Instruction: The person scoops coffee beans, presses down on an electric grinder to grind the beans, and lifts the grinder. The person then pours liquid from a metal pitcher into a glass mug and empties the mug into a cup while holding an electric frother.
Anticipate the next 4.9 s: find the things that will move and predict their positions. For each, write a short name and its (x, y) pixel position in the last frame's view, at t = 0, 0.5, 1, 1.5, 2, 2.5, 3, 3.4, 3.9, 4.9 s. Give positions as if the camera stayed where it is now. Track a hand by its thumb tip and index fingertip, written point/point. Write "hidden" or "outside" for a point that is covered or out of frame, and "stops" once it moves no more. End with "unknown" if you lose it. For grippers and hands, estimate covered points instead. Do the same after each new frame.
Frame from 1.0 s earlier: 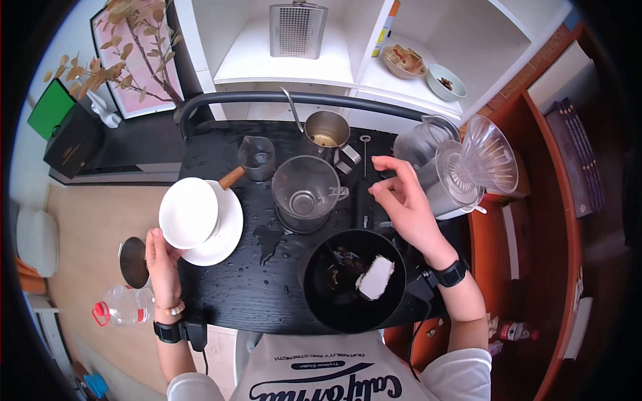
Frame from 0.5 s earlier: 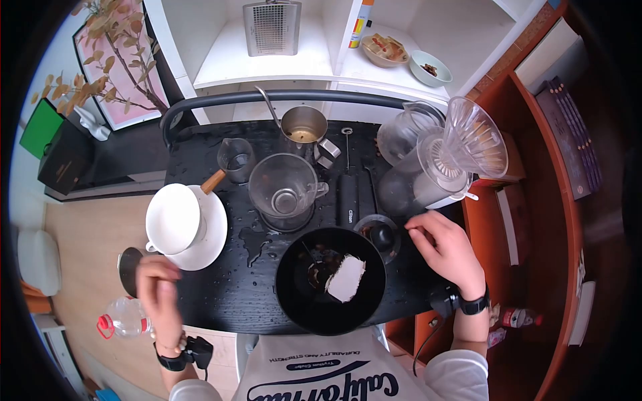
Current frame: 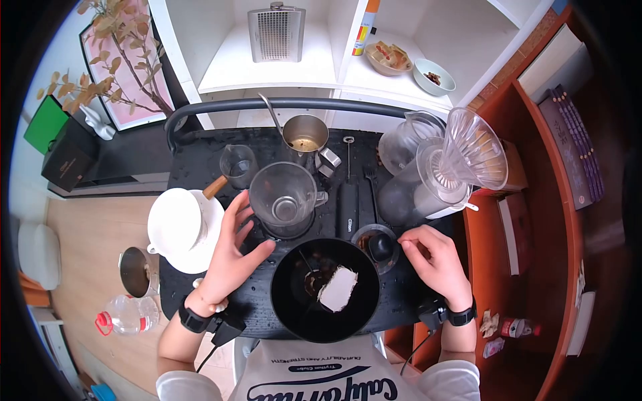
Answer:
clear glass mug: (284, 196) (283, 196) (283, 197) (282, 197) (283, 196) (283, 197) (283, 197) (281, 197) (281, 197) (136, 218)
black electric milk frother: (349, 200) (349, 200) (349, 200) (349, 200) (349, 200) (348, 200) (370, 190) (328, 171) (328, 174) (429, 221)
left hand: (272, 247)/(245, 192) (296, 232)/(262, 168) (297, 231)/(261, 171) (296, 231)/(259, 172) (296, 231)/(260, 171) (297, 232)/(260, 172) (297, 231)/(260, 171) (296, 231)/(259, 171) (296, 231)/(260, 171) (136, 225)/(131, 201)
right hand: (407, 243)/(405, 242) (399, 238)/(398, 234) (398, 238)/(397, 235) (390, 240)/(390, 236) (391, 233)/(387, 227) (350, 207)/(341, 199) (368, 195)/(374, 163) (311, 201)/(313, 161) (308, 207)/(308, 174) (420, 235)/(452, 192)

